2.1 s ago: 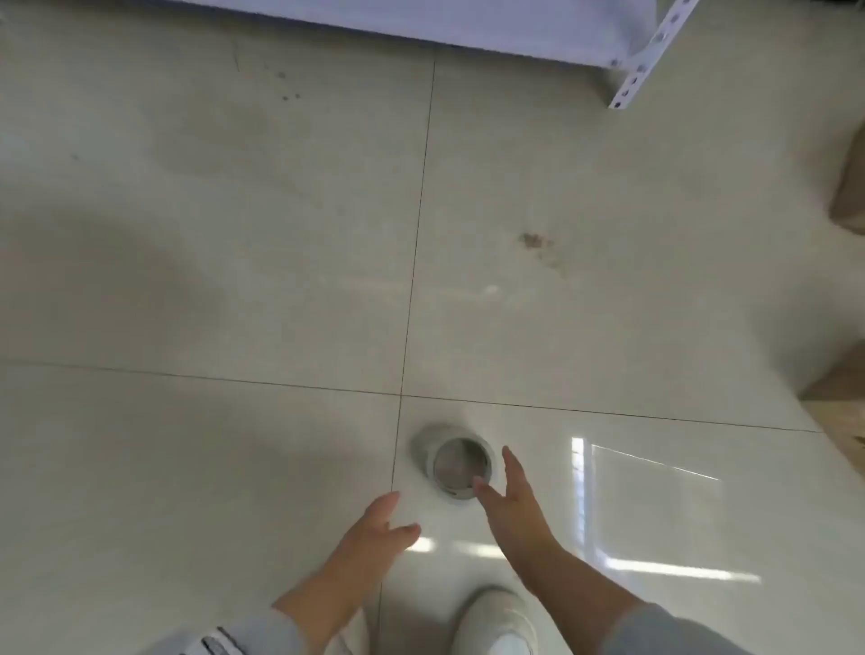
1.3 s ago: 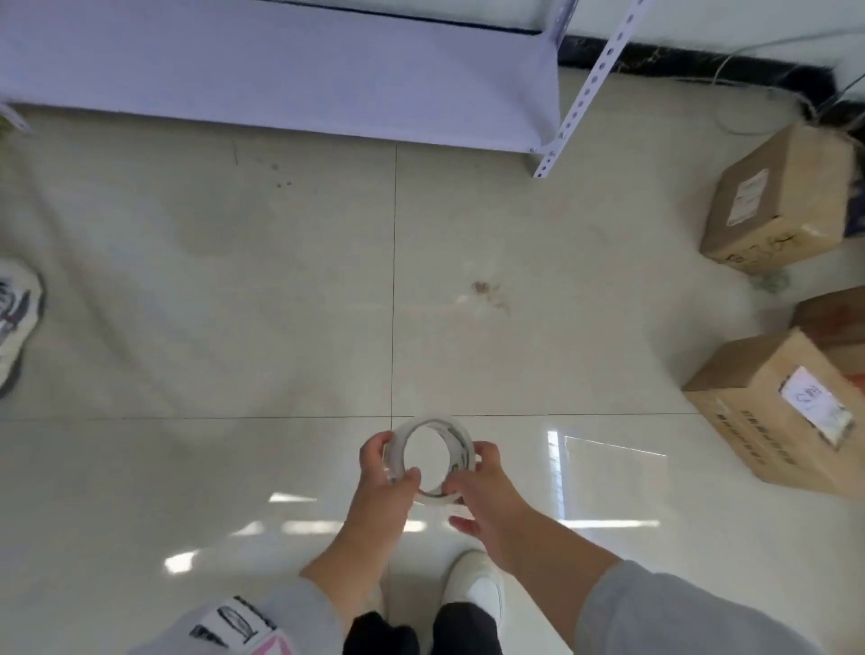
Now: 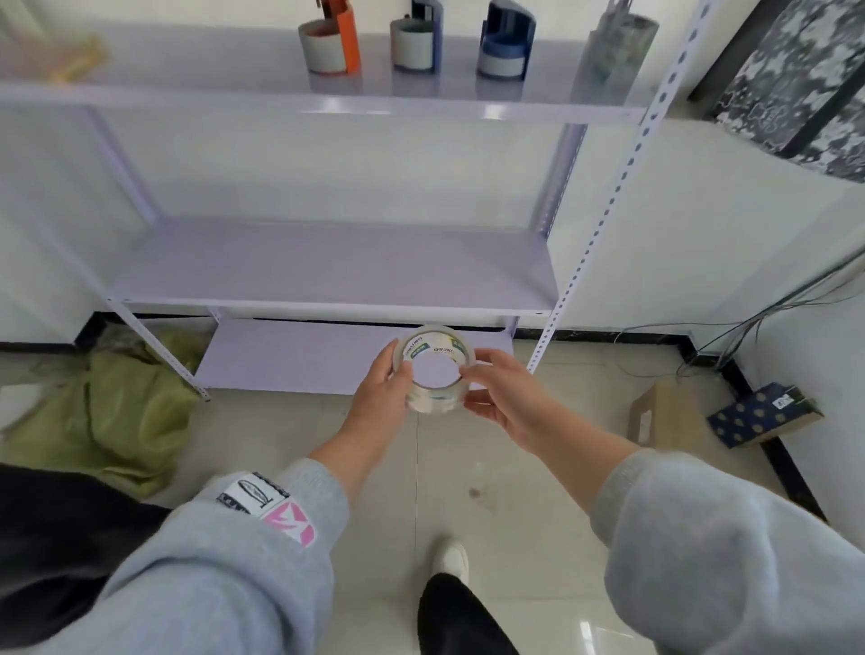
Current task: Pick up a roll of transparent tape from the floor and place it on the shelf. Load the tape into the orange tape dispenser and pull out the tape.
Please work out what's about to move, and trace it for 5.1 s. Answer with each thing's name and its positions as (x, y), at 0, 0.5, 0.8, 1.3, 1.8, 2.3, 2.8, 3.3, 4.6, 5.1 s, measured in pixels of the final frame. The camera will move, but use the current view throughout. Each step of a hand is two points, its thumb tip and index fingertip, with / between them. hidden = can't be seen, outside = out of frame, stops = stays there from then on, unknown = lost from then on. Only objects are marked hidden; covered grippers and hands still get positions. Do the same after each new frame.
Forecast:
wide clear tape roll: (434, 369) (443, 243) (416, 192) outside outside outside outside outside outside outside
orange tape dispenser: (339, 39) (339, 39) (339, 39) (339, 39) (339, 39) (339, 39) (380, 35) outside stops
nearly empty tape roll: (322, 49) (322, 49) (322, 49) (322, 49) (322, 49) (322, 49) (367, 52) (360, 16) (303, 52) (302, 55)
left hand: (411, 361)/(409, 335) (417, 247)/(417, 232) (396, 202)/(400, 195) (227, 9)/outside (218, 12)/(230, 21) outside (354, 27)/(353, 49) outside (271, 28)/(211, 7) outside
right hand: (458, 370)/(457, 360) (463, 257)/(460, 253) (440, 214)/(438, 210) (298, 20)/outside (257, 37)/(277, 17) (331, 43)/(345, 7) (393, 32)/(406, 3) outside (297, 48)/outside outside

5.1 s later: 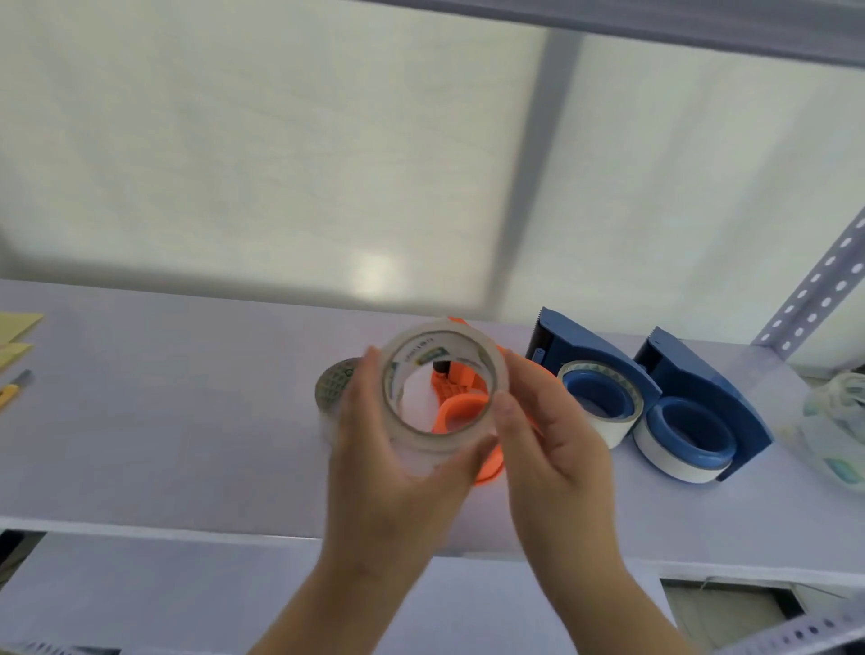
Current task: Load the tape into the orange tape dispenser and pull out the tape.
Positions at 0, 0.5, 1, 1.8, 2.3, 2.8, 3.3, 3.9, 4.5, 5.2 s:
wide clear tape roll: (441, 392) (489, 428) (507, 449) (564, 524) (582, 544) (571, 545) (576, 536) (580, 534) (588, 524) (584, 531)
orange tape dispenser: (476, 402) (476, 402) (499, 397) (535, 421) (551, 434) (550, 440) (551, 438) (551, 435) (538, 431) (555, 429)
left hand: (504, 443)/(404, 346) (528, 460)/(435, 375) (468, 426)/(445, 401) (548, 496)/(560, 478) (561, 536)/(573, 508) (552, 517)/(567, 519) (579, 538)/(566, 513) (554, 498)/(556, 490) (561, 513)/(556, 480) (580, 551)/(557, 497)
right hand: (495, 398)/(484, 347) (505, 424)/(518, 394) (521, 451)/(528, 415) (591, 497)/(558, 442) (551, 476)/(544, 457) (565, 448)/(558, 447) (554, 456)/(543, 468) (608, 452)/(610, 492) (601, 413)/(602, 427) (631, 379)/(630, 395)

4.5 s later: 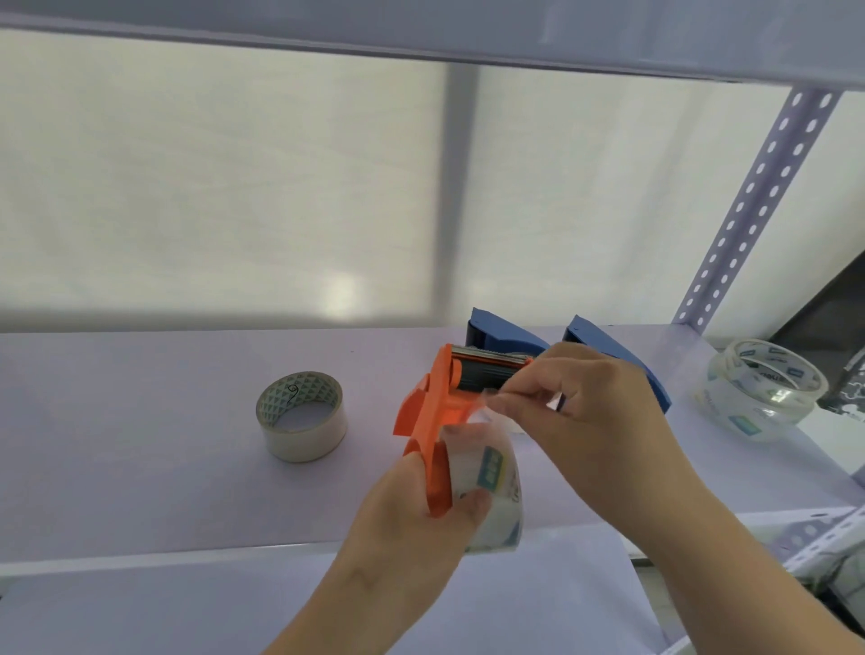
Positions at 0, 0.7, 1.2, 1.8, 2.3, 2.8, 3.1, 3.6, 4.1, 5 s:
wide clear tape roll: (481, 486) (471, 488) (471, 512) (462, 545) (442, 552) (441, 566) (429, 539) (423, 480) (417, 445) (405, 443)
orange tape dispenser: (453, 416) (464, 411) (493, 435) (491, 464) (485, 480) (488, 493) (476, 461) (456, 392) (434, 390) (417, 404)
left hand: (478, 487)/(476, 459) (492, 516)/(476, 474) (527, 518)/(492, 495) (492, 566)/(473, 520) (475, 574)/(462, 520) (462, 572)/(464, 528) (437, 567)/(449, 495) (392, 453)/(431, 436) (370, 427)/(396, 411) (448, 495)/(386, 431)
right hand: (496, 392)/(497, 403) (518, 358)/(515, 372) (529, 326)/(529, 339) (547, 311)/(546, 309) (548, 319)/(548, 316) (575, 299)/(579, 297) (566, 358)/(562, 342) (491, 427)/(451, 406) (475, 432)/(444, 410) (442, 446)/(430, 412)

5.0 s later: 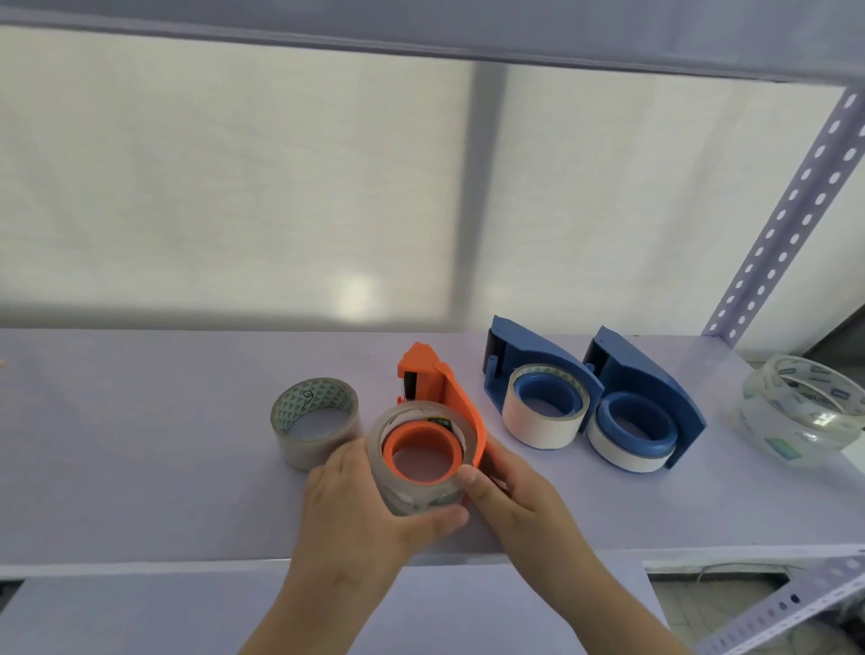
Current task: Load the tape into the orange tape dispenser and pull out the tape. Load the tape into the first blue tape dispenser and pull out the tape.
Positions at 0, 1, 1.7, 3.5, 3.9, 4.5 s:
wide clear tape roll: (422, 458) (416, 438) stops
nearly empty tape roll: (545, 406) (545, 406) (581, 393) hidden (308, 391) (294, 388)
left hand: (467, 516)/(402, 443) (457, 482)/(361, 399) (578, 440)/(567, 410) unknown
right hand: (461, 463)/(448, 426) (477, 497)/(473, 467) (594, 449)/(572, 416) unknown

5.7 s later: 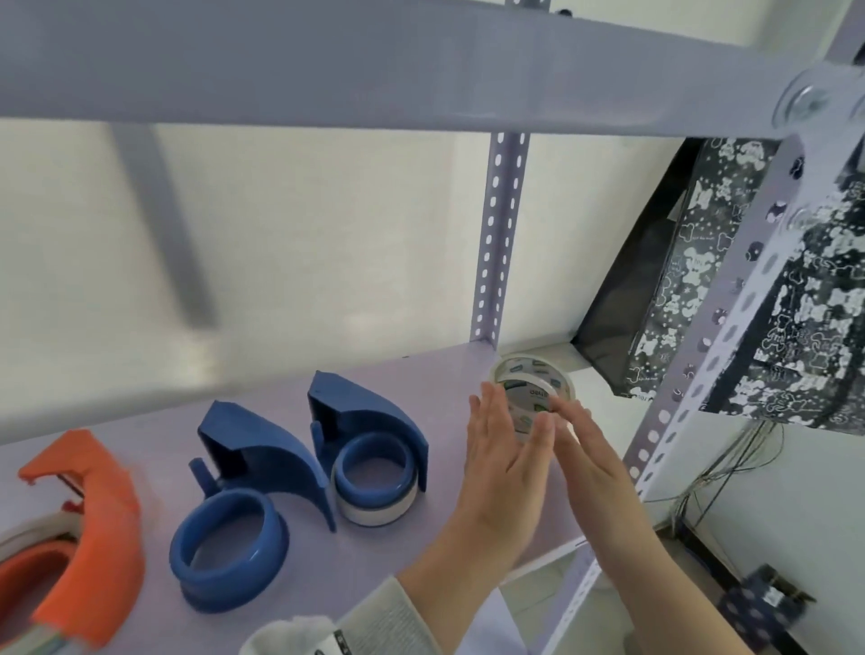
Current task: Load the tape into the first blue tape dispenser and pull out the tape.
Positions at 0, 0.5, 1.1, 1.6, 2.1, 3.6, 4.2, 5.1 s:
blue tape dispenser: (247, 511) (247, 511) (247, 511) (254, 475) (203, 530) (238, 583) (218, 598) (211, 614)
narrow clear tape roll: (531, 389) (317, 424) (177, 551) (211, 541) (148, 604) outside outside outside
right hand: (551, 412)/(545, 382) (320, 582)/(338, 448) (187, 647)/(219, 587) (201, 613)/(234, 567) (247, 628)/(231, 558) (254, 484)/(230, 504) (161, 593)/(210, 560) (271, 517)/(298, 507)

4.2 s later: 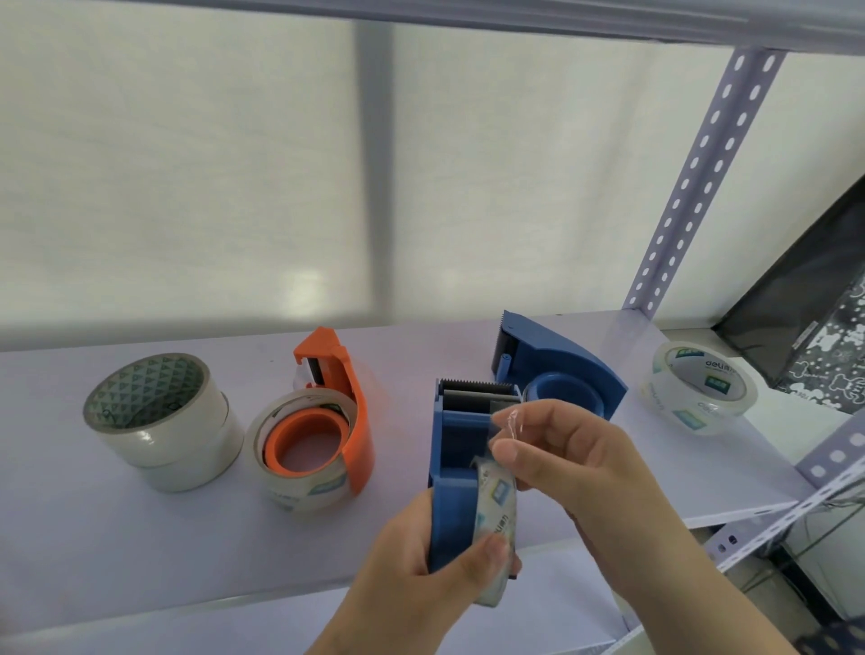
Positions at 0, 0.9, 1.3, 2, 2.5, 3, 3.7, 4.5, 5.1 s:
blue tape dispenser: (469, 473) (471, 482) (494, 496) (495, 499) (497, 505) (500, 511) (472, 486) (477, 489) (483, 474)
narrow clear tape roll: (493, 529) (492, 539) (499, 556) (487, 559) (475, 566) (464, 572) (418, 545) (421, 515) (443, 496)
left hand: (520, 537)/(495, 484) (512, 555)/(493, 490) (523, 562)/(520, 512) (511, 579)/(520, 539) unknown
right hand: (483, 447)/(491, 436) (501, 421)/(527, 417) (504, 395)/(519, 393) (538, 351)/(554, 363) (544, 330)/(562, 345) (523, 388)/(524, 375) (498, 410)/(470, 447) (497, 475)/(482, 454) (478, 506)/(444, 444)

